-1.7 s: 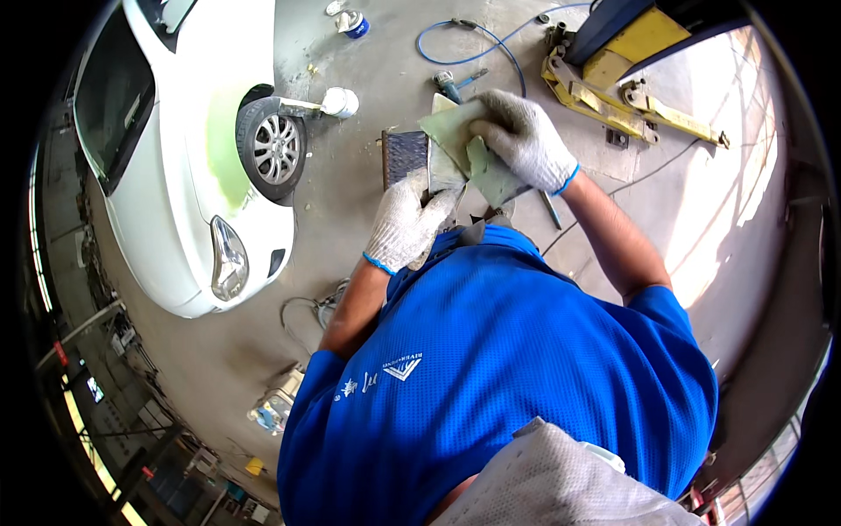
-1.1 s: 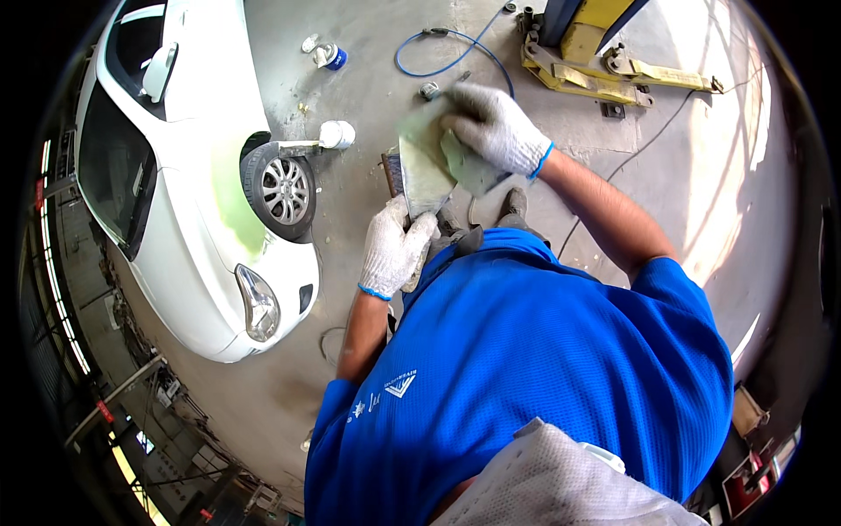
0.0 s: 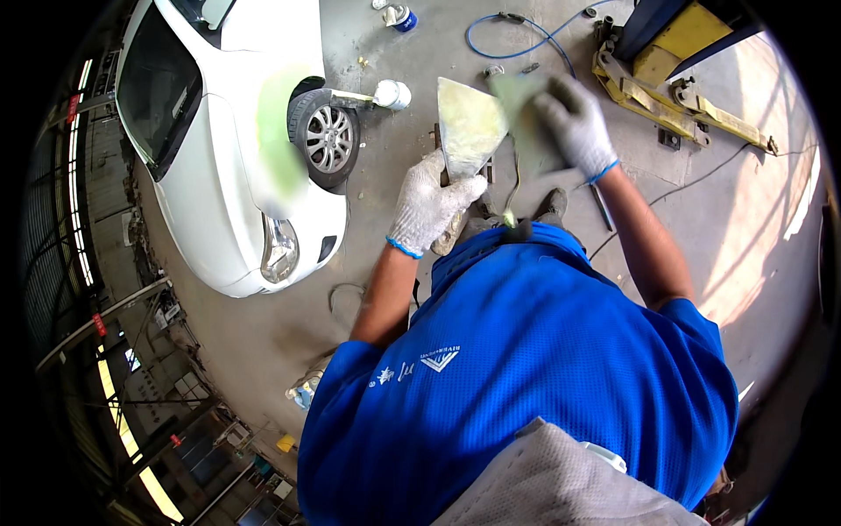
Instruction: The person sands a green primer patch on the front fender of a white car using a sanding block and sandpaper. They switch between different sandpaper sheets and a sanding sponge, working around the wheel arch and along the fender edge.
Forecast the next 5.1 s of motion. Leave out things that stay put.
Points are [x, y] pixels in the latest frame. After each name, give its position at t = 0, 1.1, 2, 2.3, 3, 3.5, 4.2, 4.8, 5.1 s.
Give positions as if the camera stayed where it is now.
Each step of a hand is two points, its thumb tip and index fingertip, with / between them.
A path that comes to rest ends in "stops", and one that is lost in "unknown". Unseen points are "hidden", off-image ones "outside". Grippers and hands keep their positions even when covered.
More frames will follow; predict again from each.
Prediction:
triangular putty knife with handle: [468, 131] [443, 132] [448, 122] [451, 129] [456, 128] [445, 121] [397, 144] [428, 148] [444, 151]
flat green rectangular filler spreader: [528, 118] [517, 102] [433, 169] [462, 166] [495, 103] [490, 120] [502, 111] [456, 144] [477, 125]
left hand: [483, 185]/[479, 163] [465, 174]/[464, 180] [474, 185]/[467, 169] [479, 188]/[472, 170] [468, 171]/[449, 143] [463, 170]/[442, 147] [446, 181]/[444, 172] [495, 200]/[490, 181] [479, 190]/[472, 173]
right hand: [531, 106]/[534, 93] [520, 127]/[509, 104] [480, 171]/[455, 149] [494, 168]/[471, 146] [503, 100]/[491, 73] [488, 108]/[476, 86] [510, 87]/[501, 80] [468, 120]/[464, 117] [483, 100]/[477, 96]

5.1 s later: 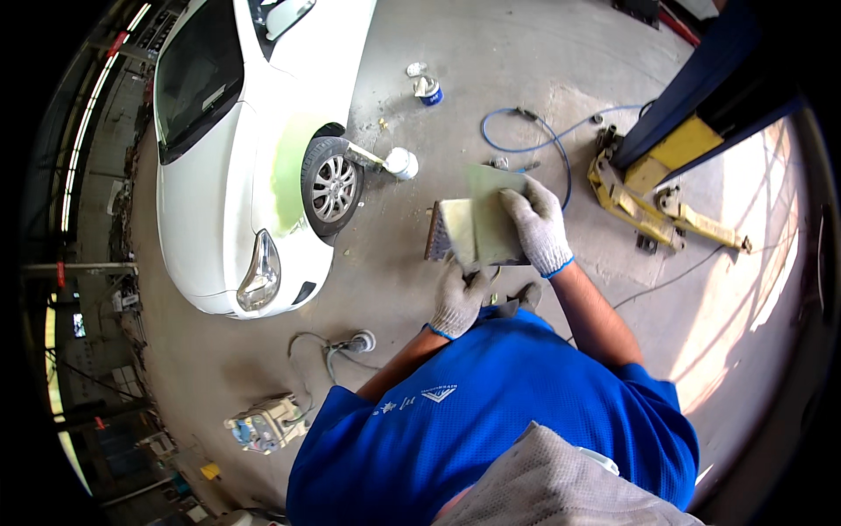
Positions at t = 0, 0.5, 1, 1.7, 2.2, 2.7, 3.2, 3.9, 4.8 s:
triangular putty knife with handle: [459, 230] [467, 209] [452, 213] [471, 220] [451, 210] [430, 203] [450, 218] [448, 225] [420, 208]
flat green rectangular filler spreader: [497, 214] [494, 200] [493, 188] [500, 205] [498, 188] [504, 176] [430, 249] hidden hidden
left hand: [482, 270]/[478, 255] [470, 250]/[463, 228] [464, 247]/[459, 229] [486, 261]/[488, 241] [456, 251]/[451, 229] [453, 245]/[450, 229] [453, 266]/[452, 253] [457, 258]/[454, 245] [425, 249]/[428, 245]
right hand: [507, 194]/[502, 190] [500, 197]/[494, 172] [501, 185]/[494, 167] [507, 183]/[497, 177] [508, 186]/[501, 160] [497, 193]/[494, 161] [466, 253]/[454, 226] [473, 228]/[461, 208] [416, 230]/[403, 215]

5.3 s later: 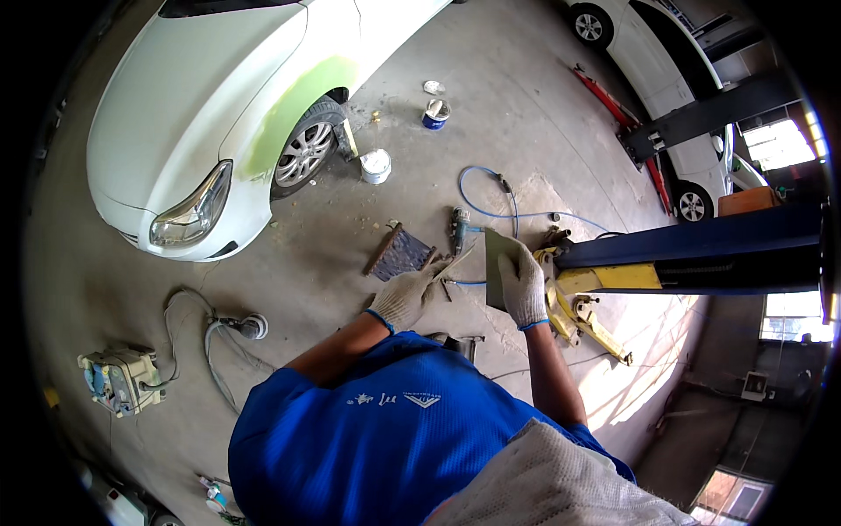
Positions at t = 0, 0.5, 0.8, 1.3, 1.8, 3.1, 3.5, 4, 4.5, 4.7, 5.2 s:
triangular putty knife with handle: [453, 264] [462, 281] [486, 256] [494, 251] [513, 261] [518, 291] [521, 263] [537, 288] [556, 290] [544, 289] [546, 276]
flat green rectangular filler spreader: [499, 268] [517, 277] [528, 275] [543, 272] [570, 289] [561, 282] [533, 327] [522, 322] [539, 269] [539, 269] [543, 289]
left hand: [438, 280]/[451, 257] [452, 284]/[448, 267] [472, 300]/[467, 296] [495, 287]/[489, 281] [509, 297]/[501, 301] [510, 313]/[496, 321] [514, 293]/[501, 307] [529, 313]/[516, 322] [537, 304]/[524, 302] [527, 294]/[517, 291] [553, 292]/[555, 238]
right hand: [503, 258]/[501, 243] [522, 269]/[522, 254] [495, 283]/[494, 264] [553, 261]/[549, 252] [570, 286]/[570, 273] [569, 285]/[564, 273] [545, 319]/[540, 304] [541, 312]/[532, 309] [565, 294]/[554, 284] [559, 292]/[546, 281] [561, 280]/[542, 261]

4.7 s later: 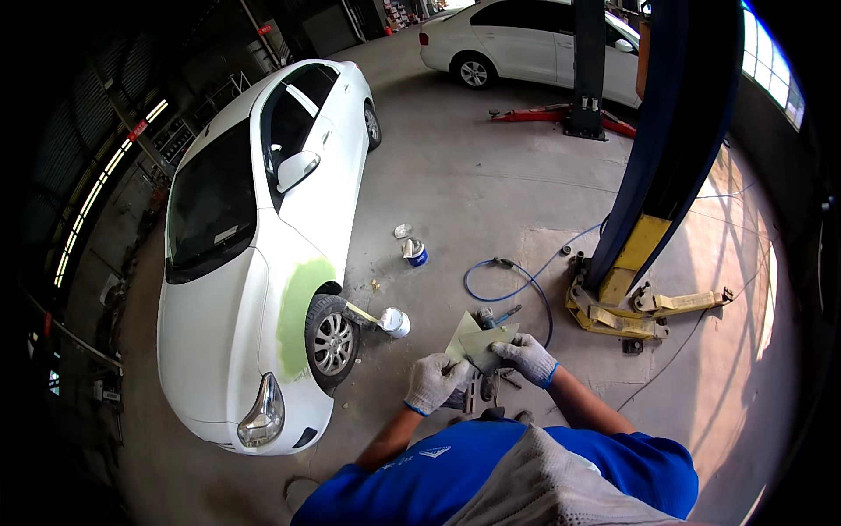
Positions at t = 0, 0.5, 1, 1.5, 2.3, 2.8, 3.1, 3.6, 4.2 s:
triangular putty knife with handle: [485, 348] [468, 341] [461, 323] [474, 324] [475, 330] [476, 330] [474, 318] [488, 328] [475, 353]
flat green rectangular filler spreader: [461, 339] [437, 359] [435, 332] [456, 344] [444, 351] [436, 355] [441, 351] [467, 345] [464, 338]
left hand: [462, 364]/[455, 366] [421, 360]/[440, 312] [416, 328]/[451, 276] [444, 344]/[453, 301] unknown
right hand: [496, 343]/[488, 340] [477, 335]/[461, 331] [472, 320]/[457, 316] [474, 331]/[466, 323] [464, 351]/[459, 336] [467, 349]/[465, 332] [467, 338]/[464, 321] [479, 342]/[471, 332] [479, 355]/[472, 339]

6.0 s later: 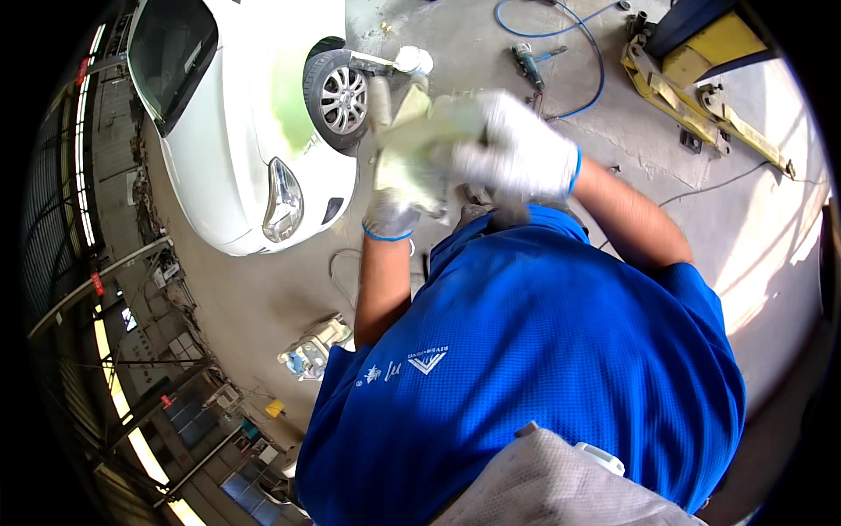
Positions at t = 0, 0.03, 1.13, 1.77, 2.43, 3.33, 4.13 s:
triangular putty knife with handle: [440, 137] [414, 153] [287, 217] [270, 176] [248, 248] [289, 185] [288, 159]
flat green rectangular filler spreader: [410, 168] [385, 170] [267, 211] [264, 226] [252, 233] [242, 219] [261, 206]
left hand: [387, 144]/[394, 84] [360, 159]/[374, 91] [291, 249]/[255, 183] [281, 275]/[248, 182] [213, 204]/[238, 162] [201, 245]/[234, 165] [218, 219]/[256, 152]
right hand: [449, 151]/[424, 138] [428, 168]/[402, 155] [285, 215]/[278, 205] [271, 185]/[269, 181] [260, 240]/[237, 228] [301, 193]/[266, 181] [294, 176]/[276, 166]

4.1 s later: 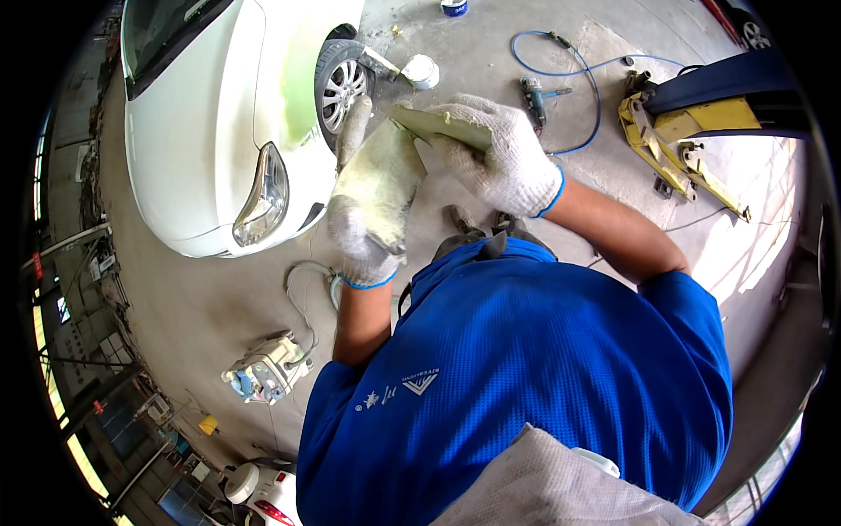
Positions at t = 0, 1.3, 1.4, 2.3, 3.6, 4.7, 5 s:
triangular putty knife with handle: [443, 130] [456, 146] [466, 109] [449, 150] [468, 156] [463, 206] [459, 214]
flat green rectangular filler spreader: [382, 184] [402, 172] [413, 169] [408, 155] [407, 151] [412, 178] [416, 189]
left hand: [324, 184]/[363, 102] [342, 164]/[399, 96] [346, 163]/[394, 93] [366, 180]/[383, 74] [316, 157]/[386, 77] [372, 118]/[403, 66] [439, 146]/[333, 80]
right hand: [440, 156]/[417, 132] [462, 145]/[437, 122] [459, 140]/[443, 118] [450, 161]/[436, 131] [467, 177]/[457, 159] [479, 199]/[455, 174] [480, 205]/[448, 170]

